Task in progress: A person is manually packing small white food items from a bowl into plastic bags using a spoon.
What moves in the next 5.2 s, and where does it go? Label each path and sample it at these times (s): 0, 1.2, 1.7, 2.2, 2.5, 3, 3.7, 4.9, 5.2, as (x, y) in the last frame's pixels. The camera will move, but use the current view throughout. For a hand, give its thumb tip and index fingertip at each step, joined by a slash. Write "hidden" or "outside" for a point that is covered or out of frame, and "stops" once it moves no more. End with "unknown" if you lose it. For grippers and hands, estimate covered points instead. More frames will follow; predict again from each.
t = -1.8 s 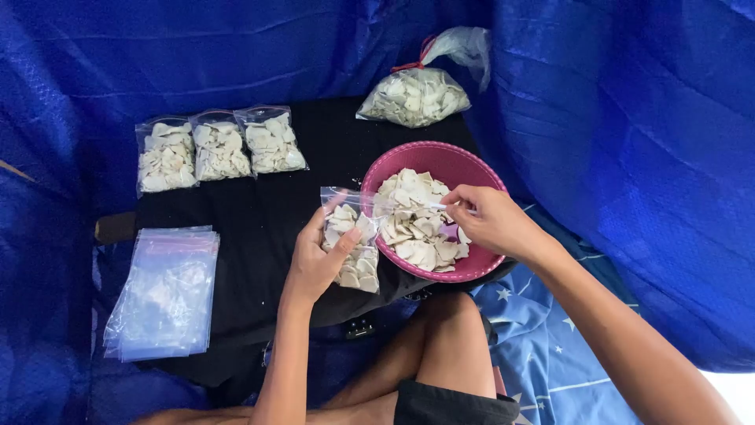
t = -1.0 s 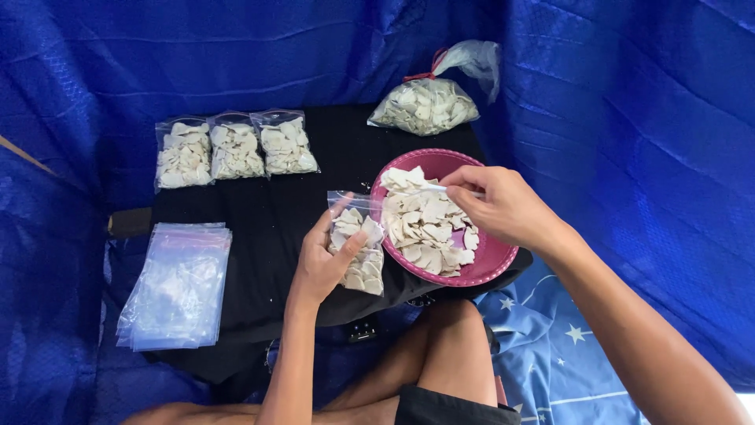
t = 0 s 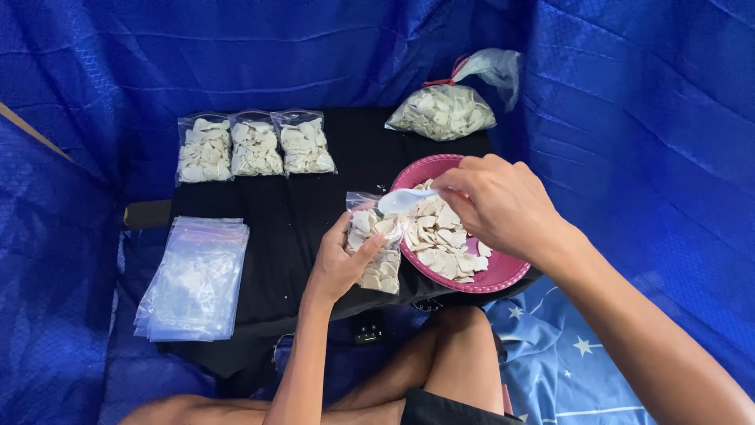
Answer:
small clear zip bag of white chips: (375, 243) (365, 246) (356, 237) (324, 229) (307, 240) (302, 239) (281, 222) (337, 214) (347, 203)
white plastic spoon: (418, 196) (474, 217) (462, 225) (460, 214) stops
left hand: (387, 242)/(377, 210) (371, 236)/(371, 222) (363, 231)/(353, 217) (332, 223)/(318, 220) (322, 219)/(309, 202) (307, 248)/(285, 210) (272, 201)/(258, 184) (282, 238)/(286, 224) (302, 246)/(295, 233)
right hand: (449, 195)/(447, 195) (515, 215)/(505, 221) (459, 230)/(449, 206) (309, 278)/(306, 253) (300, 280)/(296, 262) (299, 278)/(295, 266) (332, 233)/(335, 200) (326, 243)/(330, 216) (342, 224)/(338, 206)

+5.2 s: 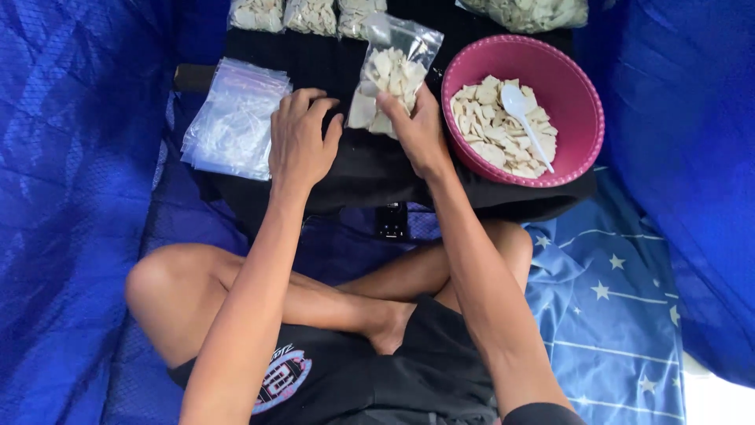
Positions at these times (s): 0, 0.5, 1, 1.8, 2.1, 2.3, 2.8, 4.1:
small clear zip bag of white chips: (394, 77) (390, 75) (386, 75) (376, 73) (371, 68) (369, 63) (345, 66) (423, 96)
left hand: (339, 121)/(334, 105) (331, 118)/(333, 106) (330, 98)/(338, 94) (329, 79)/(340, 67) (340, 69)/(344, 79) (349, 72)/(346, 74) (339, 72)/(338, 67) (440, 93)/(439, 66)
right hand: (385, 97)/(384, 81) (380, 97)/(382, 79) (367, 96)/(376, 78) (366, 94)/(372, 81) (359, 93)/(373, 66) (357, 94)/(369, 64) (338, 102)/(362, 52) (477, 58)/(475, 50)

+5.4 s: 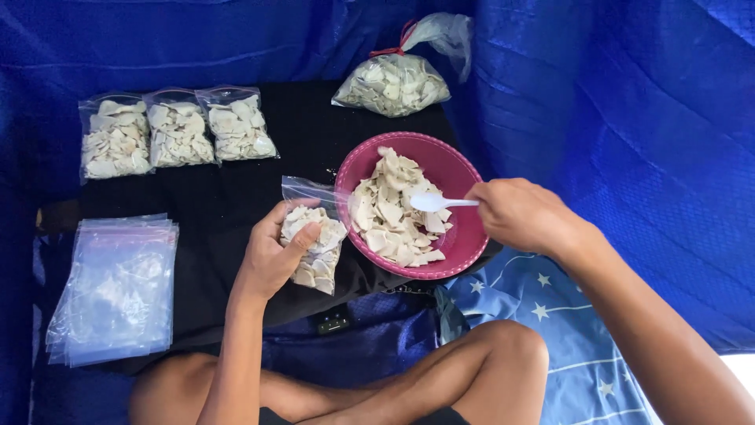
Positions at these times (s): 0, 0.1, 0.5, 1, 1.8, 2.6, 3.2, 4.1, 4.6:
white plastic spoon: (446, 202) (457, 194) (450, 181) (422, 178) (412, 190) (436, 191) (458, 191) (438, 217) (422, 224)
right hand: (486, 204)/(474, 213) (502, 194)/(495, 205) (487, 183)/(485, 192) (449, 185)/(445, 187) (443, 197)/(433, 193) (415, 236)/(421, 244) (487, 201)/(483, 218) (470, 217)/(470, 228) (453, 224)/(447, 231)

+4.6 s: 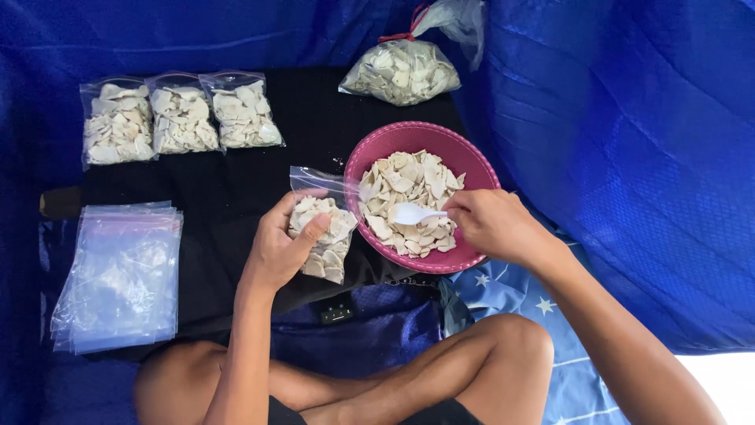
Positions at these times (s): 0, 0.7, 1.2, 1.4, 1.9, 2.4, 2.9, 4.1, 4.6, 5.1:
white plastic spoon: (425, 214) (346, 173) (430, 198) (416, 204) (419, 198) (347, 180) (440, 181) (404, 178) (368, 176) (445, 159)
right hand: (457, 215)/(451, 221) (382, 176)/(378, 175) (457, 200)/(458, 207) (444, 206)/(446, 213) (454, 205)/(444, 206) (375, 177)/(373, 179) (469, 186)/(470, 196) (431, 187)/(417, 187) (407, 179)/(395, 176) (474, 168)/(470, 172)

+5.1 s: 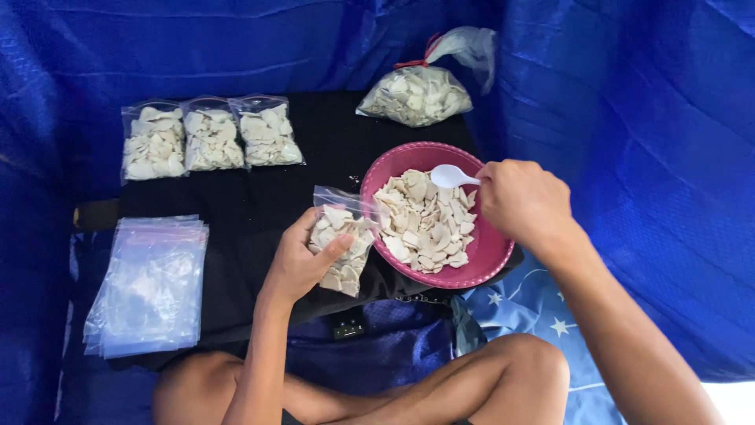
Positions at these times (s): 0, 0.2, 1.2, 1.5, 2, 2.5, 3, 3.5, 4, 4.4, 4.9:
white plastic spoon: (461, 178) (448, 184) (375, 190) (434, 182) (417, 226) (482, 172) (482, 192) (425, 215) (451, 206) (468, 195) (416, 189)
left hand: (355, 243)/(346, 220) (355, 242)/(345, 224) (353, 240)/(343, 218) (354, 240)/(346, 216) (353, 238)/(345, 215) (353, 240)/(345, 213) (353, 240)/(345, 219) (354, 236)/(347, 214) (355, 239)/(347, 213) (355, 239)/(347, 212) (346, 227)/(342, 213)
right hand: (490, 187)/(486, 191) (471, 187)/(466, 193) (409, 192)/(401, 190) (466, 188)/(466, 191) (435, 230)/(430, 234) (512, 185)/(513, 185) (513, 189)/(508, 194) (436, 220)/(436, 228) (468, 212)/(463, 217) (498, 197)/(496, 206) (436, 192)/(432, 197)

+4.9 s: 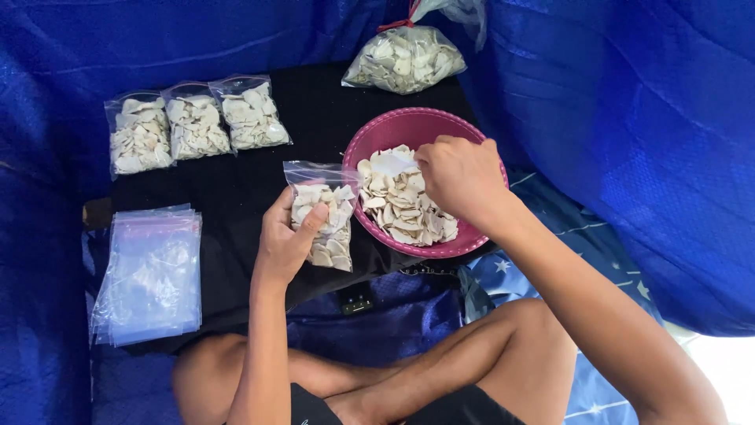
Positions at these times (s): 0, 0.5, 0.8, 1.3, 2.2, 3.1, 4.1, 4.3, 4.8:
white plastic spoon: (407, 161) (414, 168) (415, 167) (413, 175) (366, 155) (431, 190) (454, 170) (443, 186) (386, 196)
right hand: (427, 162)/(425, 168) (443, 165)/(435, 168) (447, 161)/(439, 164) (439, 169)/(436, 175) (399, 150)/(394, 148) (450, 184)/(444, 192) (479, 180)/(480, 204) (475, 193)/(482, 210) (403, 207)/(415, 215)

